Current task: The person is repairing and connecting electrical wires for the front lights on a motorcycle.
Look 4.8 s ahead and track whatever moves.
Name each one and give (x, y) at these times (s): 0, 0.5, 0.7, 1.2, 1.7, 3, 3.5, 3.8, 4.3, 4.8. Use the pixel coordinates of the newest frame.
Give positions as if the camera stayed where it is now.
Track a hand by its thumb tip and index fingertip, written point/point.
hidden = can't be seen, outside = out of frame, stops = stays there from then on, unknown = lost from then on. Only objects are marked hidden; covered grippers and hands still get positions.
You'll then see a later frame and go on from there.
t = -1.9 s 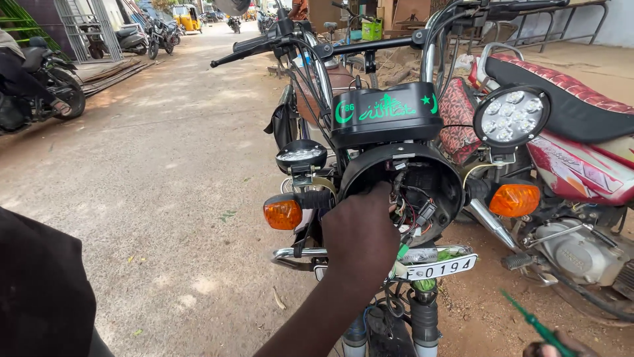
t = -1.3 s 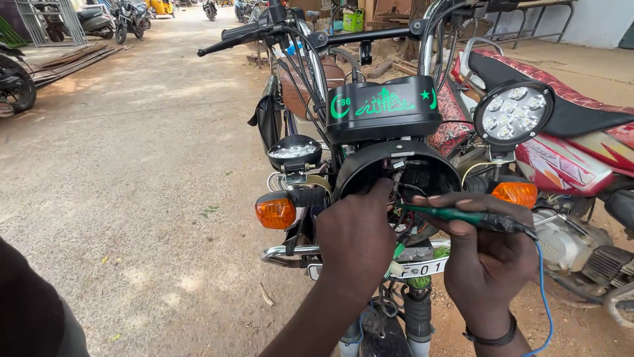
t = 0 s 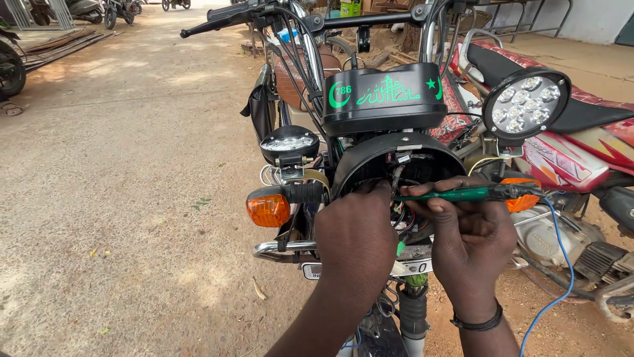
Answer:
green circuit tester with blue lead: (470, 194) (464, 186) (464, 187) (464, 187) (465, 186) (493, 188) (447, 196) (447, 189) (457, 188) (459, 191)
left hand: (380, 207)/(382, 199) (379, 214)/(381, 198) (382, 212)/(381, 201) (382, 211)/(381, 199) (383, 214)/(384, 197) (384, 213)/(384, 187) (392, 197)/(384, 192) (385, 201)/(389, 193) (400, 196)/(393, 199) (391, 194)/(389, 193)
right hand: (434, 196)/(442, 183) (430, 193)/(437, 184) (435, 193)/(439, 184) (435, 191)/(440, 181) (435, 192)/(439, 182) (460, 190)/(461, 179) (412, 191)/(405, 189) (403, 180)/(398, 187) (416, 183)/(407, 189) (418, 184)/(409, 189)

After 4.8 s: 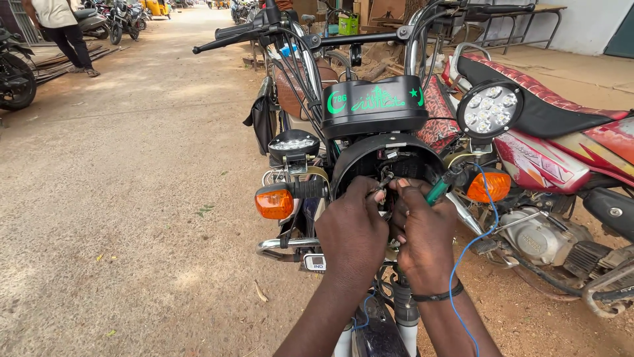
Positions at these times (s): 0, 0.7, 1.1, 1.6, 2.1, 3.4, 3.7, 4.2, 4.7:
green circuit tester with blue lead: (440, 188) (419, 187) (418, 188) (416, 190) (408, 188) (402, 190) (403, 192) (401, 192) (421, 203)
left hand: (377, 194)/(376, 192) (367, 184)/(370, 178) (369, 193)/(370, 185) (365, 190)/(367, 191) (363, 197)/(366, 178) (365, 193)/(365, 184) (375, 197)/(371, 183) (375, 198)/(368, 182) (370, 196)/(366, 185)
right hand: (402, 184)/(394, 188) (391, 179)/(393, 166) (388, 185)/(390, 175) (387, 184)/(387, 176) (386, 185)/(386, 176) (385, 187)/(390, 184) (388, 189)/(392, 179) (388, 188)/(392, 183) (399, 190)/(398, 184)

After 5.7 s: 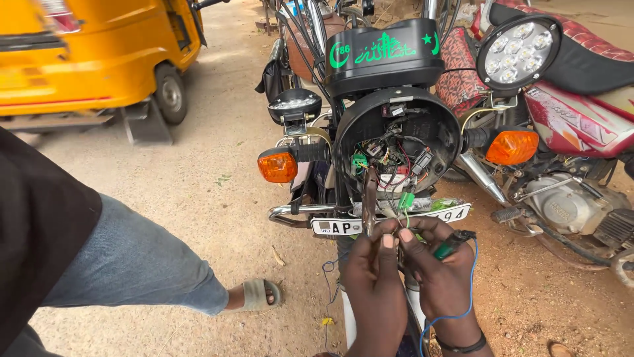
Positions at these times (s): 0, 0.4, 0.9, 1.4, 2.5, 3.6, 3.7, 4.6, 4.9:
green circuit tester with blue lead: (448, 247) (445, 252) (434, 253) (448, 252) (436, 259) (437, 260) (441, 261) (439, 261) (434, 264)
left hand: (389, 242)/(391, 224) (404, 234)/(402, 222) (404, 231)/(407, 223) (410, 242)/(408, 226) (405, 227)/(412, 226) (408, 226)/(411, 224) (410, 225)/(412, 223) (402, 223)/(413, 221) (399, 223)/(409, 219)
right hand: (403, 234)/(404, 225) (406, 236)/(412, 225) (407, 241)/(411, 229) (411, 246)/(415, 233) (418, 251)/(419, 230) (414, 247)/(420, 229) (416, 245)/(422, 229) (415, 245)/(419, 229) (415, 251)/(416, 229)

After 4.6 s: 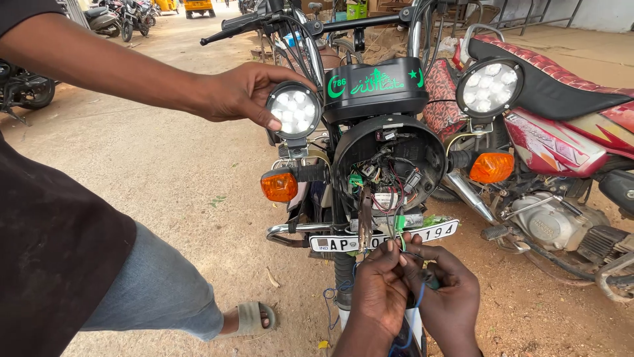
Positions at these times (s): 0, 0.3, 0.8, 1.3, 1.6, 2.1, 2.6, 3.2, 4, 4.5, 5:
green circuit tester with blue lead: (430, 281) (425, 283) (425, 286) (442, 280) (463, 276) (461, 278) (458, 281) (459, 268) (476, 228) (473, 271) (454, 279)
wire bundle with green connector: (399, 223) (399, 223) (402, 226) (412, 223) (414, 224) (412, 225) (420, 224) (412, 219) stops
left hand: (394, 242)/(404, 240) (391, 242)/(400, 239) (391, 241)/(404, 241) (403, 246)/(405, 243) (399, 247)/(406, 244) (404, 250)/(408, 247) (416, 241)/(412, 237) (420, 238)/(414, 234) (415, 240)/(408, 235) stops
right hand: (407, 264)/(410, 248) (407, 270)/(407, 248) (403, 270)/(409, 255) (416, 259)/(419, 253) (424, 258)/(424, 251) (424, 260)/(427, 255) (432, 258)/(439, 250) (434, 237)/(440, 225) (434, 216)/(434, 211) (430, 245)/(436, 236) (427, 248)/(433, 240)

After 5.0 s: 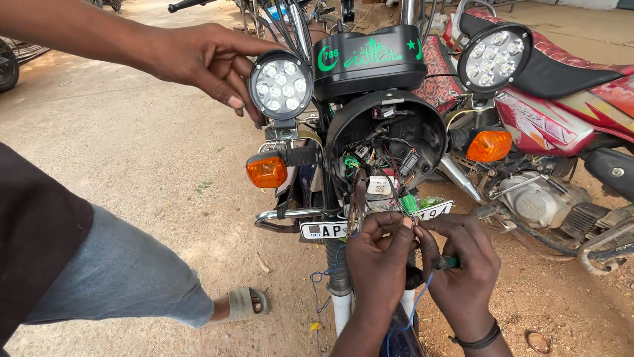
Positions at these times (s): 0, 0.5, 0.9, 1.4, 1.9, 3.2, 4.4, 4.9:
green circuit tester with blue lead: (448, 263) (453, 262) (465, 245) (440, 266) (443, 269) (451, 247) (433, 263) (452, 262)
left hand: (407, 223)/(404, 220) (411, 223)/(407, 221) (408, 221)/(405, 220) (401, 223)/(402, 222) (399, 225)/(404, 223) (400, 226)/(402, 220) (397, 225)/(399, 228) (398, 235)/(397, 235)
right hand: (421, 231)/(427, 223) (420, 236)/(427, 229) (430, 226)/(430, 226) (419, 234)/(423, 223) (419, 236)/(426, 226) (418, 228)/(420, 227) (410, 237)/(417, 231) (425, 233)/(424, 222)

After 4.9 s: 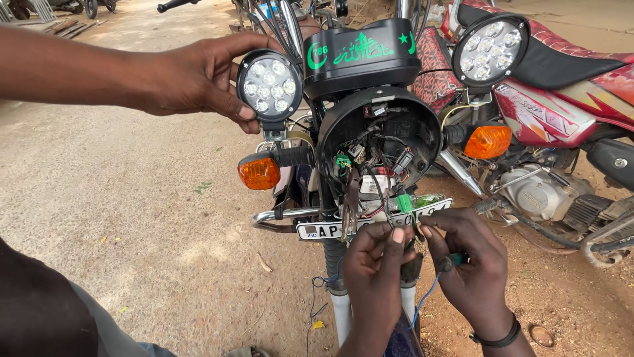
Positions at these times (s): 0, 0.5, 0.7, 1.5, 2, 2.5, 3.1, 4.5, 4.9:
green circuit tester with blue lead: (454, 261) (434, 231) (436, 228) (471, 206) (441, 190) (447, 187) (445, 180) (428, 183) (423, 183)
wire bundle with green connector: (404, 203) (410, 201) (405, 202) (417, 197) (411, 202) stops
left hand: (397, 232)/(397, 232) (404, 231)/(404, 239) (403, 232)/(404, 235) (396, 202)/(395, 194) (367, 170)/(359, 135) (374, 155)/(376, 143) (380, 166)/(376, 134) (378, 170)/(378, 148) (380, 174)/(378, 148)
right hand: (425, 231)/(424, 219) (412, 223)/(402, 216) (418, 222)/(404, 215) (426, 191)/(421, 190) (415, 164)/(417, 153) (420, 161)/(421, 150) (430, 152)/(426, 149) (409, 165)/(411, 150) (407, 173)/(407, 152)

